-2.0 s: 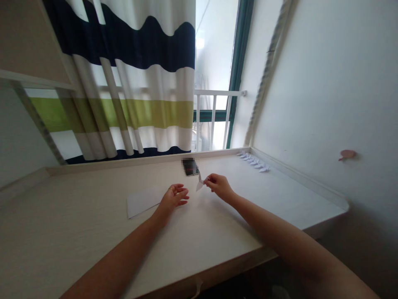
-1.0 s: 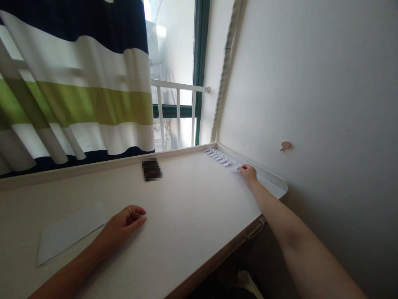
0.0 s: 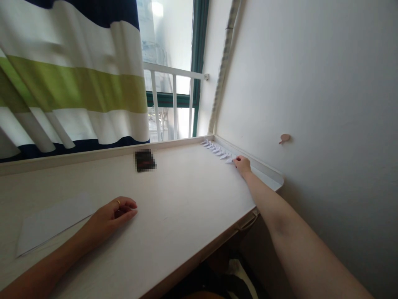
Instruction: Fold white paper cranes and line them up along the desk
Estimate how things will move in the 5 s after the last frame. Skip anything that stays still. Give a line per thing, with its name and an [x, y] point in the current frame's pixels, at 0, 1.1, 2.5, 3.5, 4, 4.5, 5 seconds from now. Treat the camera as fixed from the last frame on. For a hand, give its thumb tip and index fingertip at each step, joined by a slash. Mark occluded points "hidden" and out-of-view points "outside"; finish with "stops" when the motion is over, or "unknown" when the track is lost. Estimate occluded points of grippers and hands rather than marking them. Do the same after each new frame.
white square paper sheet: [55, 223] [55, 223] [55, 223] [55, 223] [52, 214] [53, 214] [57, 215]
left hand: [135, 211]/[135, 207] [136, 211]/[135, 207] [137, 210]/[136, 208] [135, 208]/[136, 205] [98, 204]/[88, 205] [84, 211]/[89, 214] [92, 217]/[87, 214]
right hand: [234, 159]/[234, 160] [232, 158]/[232, 160] [232, 160]/[233, 159] [243, 158]/[245, 153] [143, 186]/[138, 187] [127, 212]/[121, 213] [122, 220]/[117, 223]

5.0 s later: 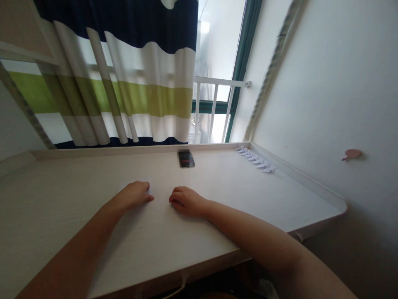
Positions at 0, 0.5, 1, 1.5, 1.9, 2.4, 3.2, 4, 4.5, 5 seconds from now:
white square paper sheet: [136, 188] [137, 190] [140, 188] [132, 174] [178, 188] [180, 184] [179, 183] [181, 194] stops
left hand: [153, 196]/[148, 193] [148, 195]/[148, 196] [142, 189]/[143, 193] [146, 172]/[142, 175] [167, 177]/[161, 180] [176, 183]/[176, 181] [167, 172]/[172, 172] [181, 190]/[179, 192] [178, 184]/[177, 187] [179, 185]/[178, 186]
right hand: [173, 203]/[169, 204] [173, 204]/[169, 205] [174, 203]/[170, 205] [178, 192]/[174, 194] [184, 180]/[181, 174] [183, 180]/[183, 181] [184, 183]/[181, 177] [180, 182]/[180, 184] stops

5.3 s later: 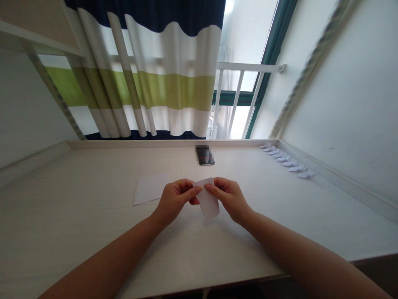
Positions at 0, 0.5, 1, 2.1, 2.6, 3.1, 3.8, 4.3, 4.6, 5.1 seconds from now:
white square paper sheet: [208, 200] [208, 200] [208, 199] [206, 192] [206, 191] [207, 199] [199, 199] [196, 189] [201, 196] [204, 210]
left hand: [201, 187]/[199, 190] [202, 187]/[199, 189] [201, 185]/[198, 189] [197, 181]/[192, 187] [197, 181]/[192, 187] [201, 187]/[201, 184] [195, 181]/[193, 184] [188, 175]/[185, 177] [194, 182]/[193, 184] [201, 192]/[199, 193]
right hand: [206, 186]/[206, 189] [206, 185]/[206, 190] [205, 185]/[206, 189] [205, 179]/[202, 186] [206, 179]/[203, 185] [203, 186]/[203, 193] [202, 188]/[202, 196] [209, 181]/[209, 189] [210, 178]/[206, 180] [202, 194]/[205, 204]

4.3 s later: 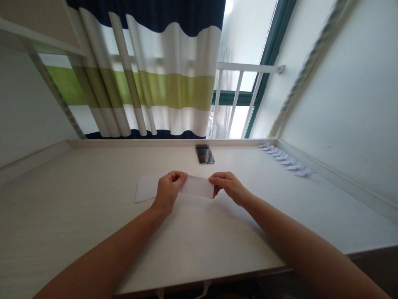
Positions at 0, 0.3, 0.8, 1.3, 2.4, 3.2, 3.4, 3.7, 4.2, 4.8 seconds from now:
white square paper sheet: [197, 186] [202, 194] [205, 206] [199, 190] [197, 195] [205, 194] [206, 192] [203, 185] stops
left hand: [190, 173]/[186, 175] [195, 179]/[194, 181] [203, 189]/[200, 190] [181, 168]/[179, 172] [199, 185]/[199, 186] [200, 183]/[200, 183] [204, 186]/[203, 187] [200, 181]/[198, 181] stops
right hand: [210, 179]/[210, 186] [211, 175]/[207, 178] [203, 191]/[206, 201] [210, 182]/[210, 189] [202, 184]/[204, 188] [207, 179]/[211, 185] [208, 175]/[208, 178] [201, 185]/[199, 183] [202, 183]/[200, 185] [204, 182]/[201, 182]

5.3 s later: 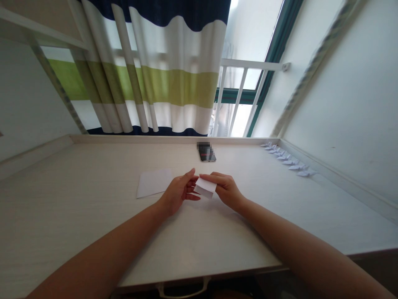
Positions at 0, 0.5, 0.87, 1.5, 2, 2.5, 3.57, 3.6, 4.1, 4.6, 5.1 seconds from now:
white square paper sheet: [206, 187] [207, 181] [208, 183] [208, 182] [208, 182] [207, 182] [208, 188] [208, 188] [211, 188] stops
left hand: [197, 170]/[203, 180] [203, 180]/[203, 179] [205, 185]/[205, 180] [205, 185]/[202, 176] [204, 182]/[202, 177] [200, 182]/[200, 173] [202, 189]/[205, 182] [203, 189]/[205, 182] [205, 187]/[204, 179] [208, 188]/[205, 178] [209, 189]/[207, 182]
right hand: [211, 181]/[199, 175] [215, 178]/[205, 163] [206, 178]/[206, 182] [207, 176]/[207, 180] [207, 176]/[207, 180] [211, 180]/[210, 173] [207, 188]/[211, 182] stops

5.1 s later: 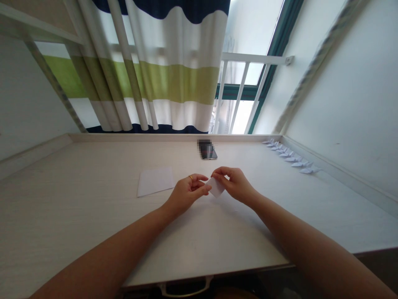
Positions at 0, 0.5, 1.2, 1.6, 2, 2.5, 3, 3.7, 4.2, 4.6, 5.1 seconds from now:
white square paper sheet: [216, 186] [212, 182] [209, 191] [209, 192] [200, 182] [203, 181] [202, 188] [202, 187] [203, 185] stops
left hand: [211, 187]/[208, 180] [206, 181]/[203, 183] [207, 179]/[205, 182] [206, 180]/[204, 184] [196, 171]/[194, 174] [200, 176]/[200, 176] [199, 187]/[204, 187] [197, 190]/[204, 189] [198, 191]/[203, 190] [196, 190]/[201, 191] [201, 188]/[202, 186]
right hand: [214, 175]/[211, 179] [212, 172]/[210, 178] [208, 180]/[208, 188] [207, 181]/[206, 188] [214, 174]/[214, 180] [208, 179]/[205, 181] [209, 194]/[200, 191] [207, 197]/[197, 194] [209, 193]/[207, 195] [213, 192]/[212, 197] [212, 192]/[215, 198]

